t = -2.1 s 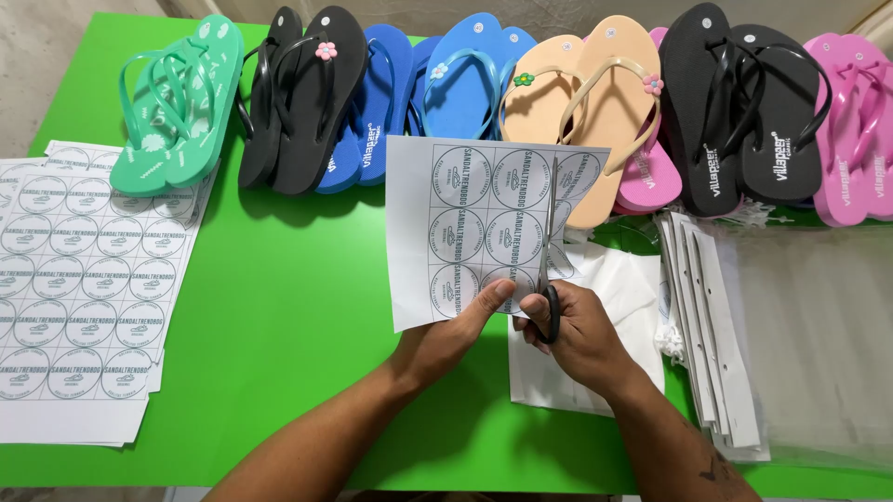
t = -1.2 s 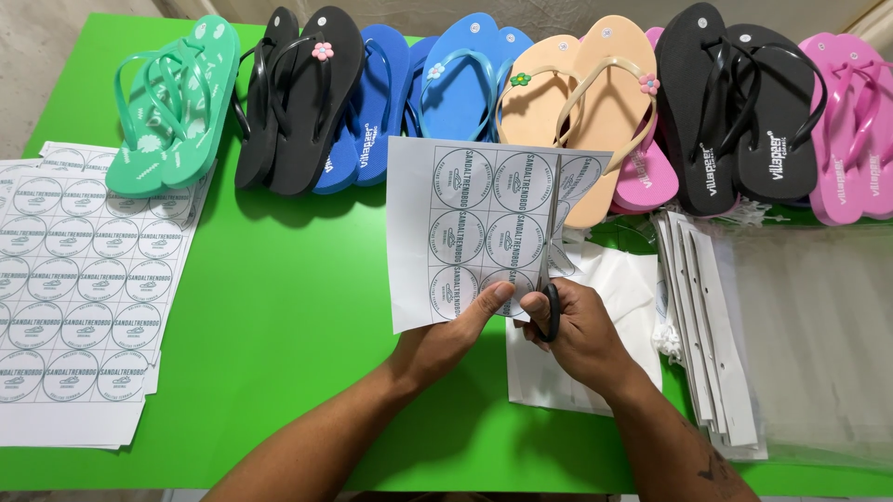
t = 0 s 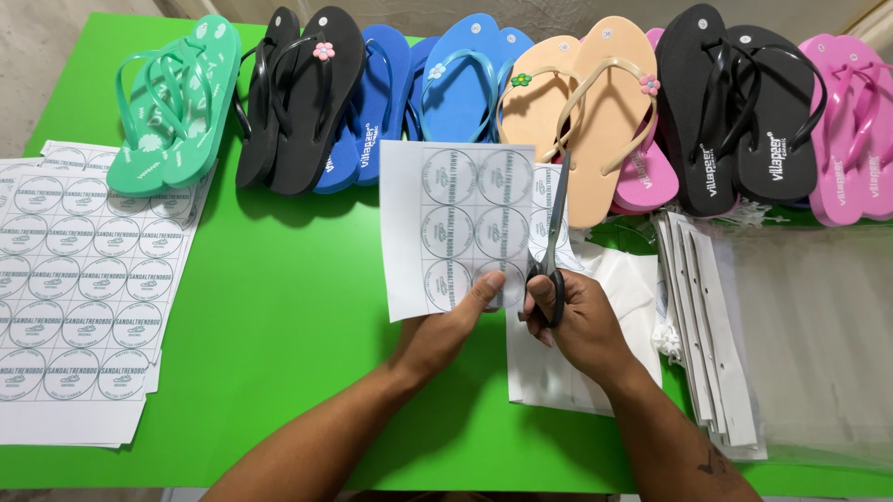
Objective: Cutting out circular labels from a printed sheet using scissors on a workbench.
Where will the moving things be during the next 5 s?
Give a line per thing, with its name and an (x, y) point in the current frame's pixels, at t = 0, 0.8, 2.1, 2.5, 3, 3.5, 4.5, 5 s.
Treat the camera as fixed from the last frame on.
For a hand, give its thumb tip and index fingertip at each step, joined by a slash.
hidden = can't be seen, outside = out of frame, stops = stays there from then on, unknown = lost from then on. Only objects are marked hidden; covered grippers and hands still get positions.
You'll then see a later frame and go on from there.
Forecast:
black-handled scissors: (550, 261) (699, 263) (626, 245) (623, 246) (626, 248) (636, 248) (663, 239) (660, 237)
small printed label sheet: (458, 229) (325, 237) stops
strip of circular labels: (548, 216) (555, 233) (504, 254) (455, 237) (463, 244) (466, 245) (408, 214) (456, 237)
left hand: (504, 264)/(484, 237) (408, 235)/(462, 293) (508, 277)/(496, 288) (473, 251)/(469, 256) (474, 252)/(469, 255) (478, 256)/(472, 256) (426, 217)/(423, 216) (463, 247)/(459, 275)
right hand: (533, 274)/(527, 309) (687, 279)/(622, 286) (551, 266)/(586, 248) (539, 269)/(577, 249) (543, 268)/(583, 249) (550, 260)/(590, 245) (643, 238)/(597, 242) (647, 241)/(589, 247)

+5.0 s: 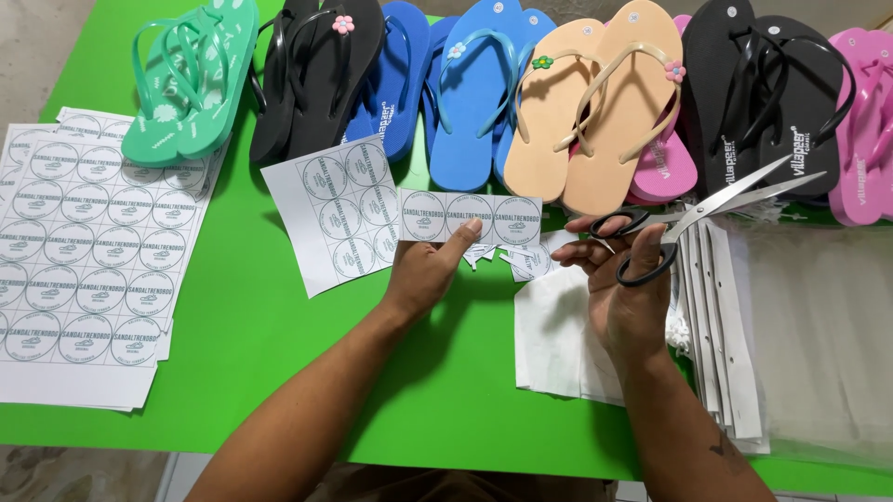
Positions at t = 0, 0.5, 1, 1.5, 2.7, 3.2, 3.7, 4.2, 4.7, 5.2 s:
black-handled scissors: (679, 226) (511, 293) (499, 296) stops
strip of circular labels: (470, 219) (411, 182) (441, 207) (452, 215) (454, 216) (451, 216) (450, 215) (442, 214) (448, 223) (447, 223)
left hand: (477, 229)/(471, 258) (429, 201)/(433, 206) (455, 212)/(481, 227) (460, 217)/(476, 225) (465, 219)/(473, 212) (462, 224)/(474, 219) (461, 221)/(475, 217) (460, 227)/(471, 222) (470, 224)/(478, 219) (468, 219)/(476, 213)
right hand: (666, 229)/(605, 234) (506, 316)/(500, 347) (489, 327)/(495, 348) (487, 322)/(498, 347) (489, 313)/(495, 345) (489, 315)/(498, 346) stops

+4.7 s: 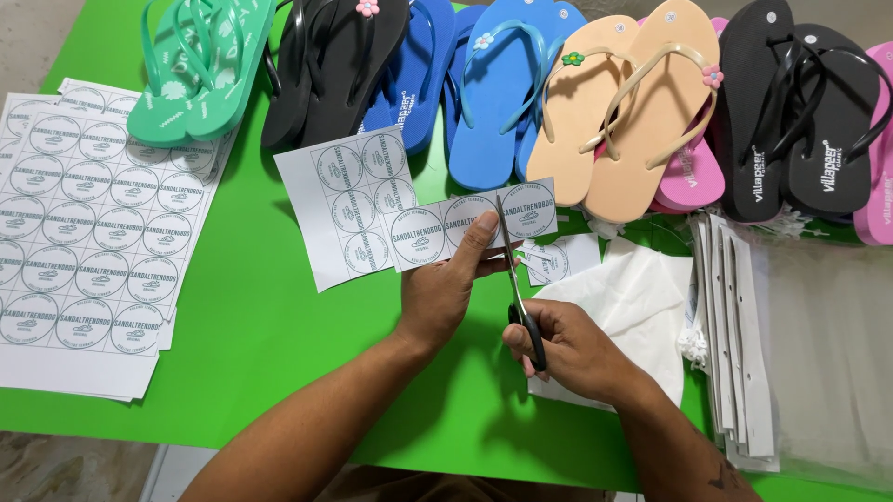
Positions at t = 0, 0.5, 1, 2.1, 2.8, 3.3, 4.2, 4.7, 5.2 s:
black-handled scissors: (516, 293) (516, 293) (515, 292) (519, 290) (600, 257) (639, 253) (653, 252) (656, 257) (634, 258)
strip of circular labels: (472, 223) (471, 223) (472, 224) (474, 230) (460, 236) (475, 243) (508, 250) (507, 248) (507, 229)
left hand: (496, 225)/(502, 220) (494, 221)/(501, 213) (493, 219)/(501, 214) (500, 223)/(501, 214) (498, 248)/(479, 275) (520, 243)/(494, 274) (530, 244)/(505, 271) (538, 248)/(521, 258) (536, 235)/(523, 252)
right hand: (504, 326)/(516, 352) (505, 326)/(517, 352) (504, 326)/(517, 352) (506, 321)/(519, 350) (555, 272)/(550, 291) (573, 254)/(572, 244) (558, 263)/(586, 242) (555, 270)/(584, 249) (554, 266)/(566, 259)

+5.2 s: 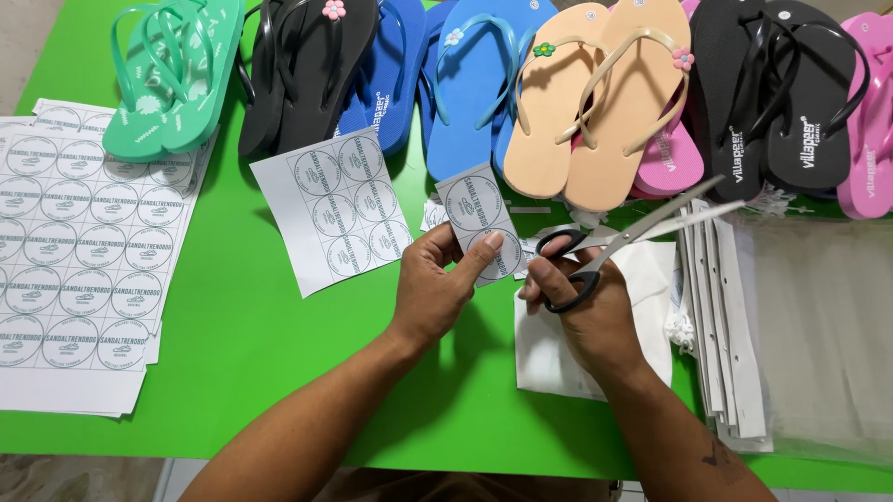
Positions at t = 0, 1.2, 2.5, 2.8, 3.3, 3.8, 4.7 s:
black-handled scissors: (611, 247) (515, 292) (516, 290) (516, 289) (569, 254) (612, 245) (656, 241)
strip of circular labels: (480, 224) (462, 204) (460, 204) (460, 202) (466, 199) (492, 232) (502, 232)
left hand: (509, 229)/(498, 246) (486, 213)/(463, 232) (480, 213)/(462, 227) (478, 213)/(460, 228) (479, 220)/(466, 232) (523, 244)/(506, 246) (499, 232)/(490, 236)
right hand: (533, 259)/(545, 251) (495, 317)/(510, 346) (494, 312)/(519, 352) (494, 315)/(519, 352) (521, 283)/(520, 274) (533, 268)/(571, 250) (583, 230)/(596, 233)

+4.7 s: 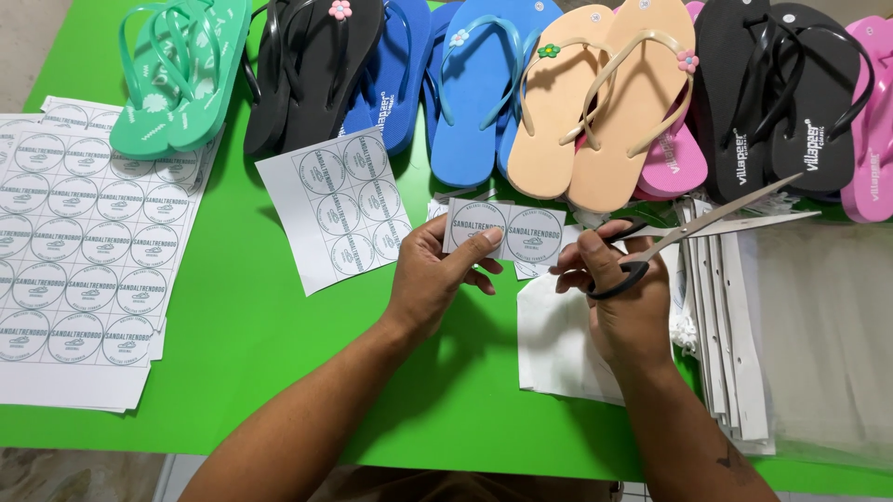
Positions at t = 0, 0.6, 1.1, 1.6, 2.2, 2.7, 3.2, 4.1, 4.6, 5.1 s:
black-handled scissors: (659, 241) (506, 301) (504, 297) stops
strip of circular labels: (505, 231) (461, 193) (481, 210) (482, 213) (482, 213) (481, 212) (478, 212) stops
left hand: (502, 231)/(493, 235) (453, 203)/(447, 211) (471, 221)/(474, 216) (478, 215)/(472, 216) (478, 217)/(473, 217) (478, 214)/(471, 214) (477, 214)/(470, 215) (473, 210)/(468, 215) (458, 199)/(451, 218) (463, 201)/(453, 219)
right hand: (586, 230)/(598, 232) (507, 341)/(494, 371) (491, 332)/(503, 354) (488, 324)/(501, 355) (488, 323)/(499, 356) (487, 324)/(498, 356) stops

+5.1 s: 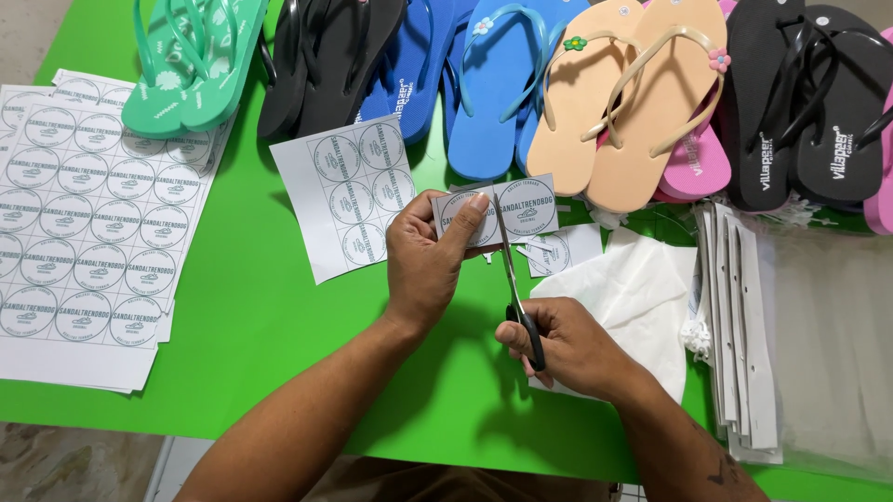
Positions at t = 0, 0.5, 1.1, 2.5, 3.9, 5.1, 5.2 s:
black-handled scissors: (513, 290) (514, 290) (515, 289) (617, 239) (654, 251) (526, 287) (521, 289)
strip of circular labels: (494, 211) (494, 212) (496, 216) (443, 209) (545, 240) (478, 194) (480, 198)
left hand: (484, 195)/(473, 212) (484, 197)/(475, 213) (488, 201)/(477, 217) (449, 189)/(447, 201) (541, 244)/(524, 224) (476, 200)/(468, 216) (479, 200)/(471, 218)
right hand: (496, 325)/(514, 359) (497, 323)/(515, 357) (499, 322)/(517, 354) (598, 237)/(573, 287) (555, 258)/(592, 238) (514, 311)/(510, 348) (511, 317)/(510, 351)

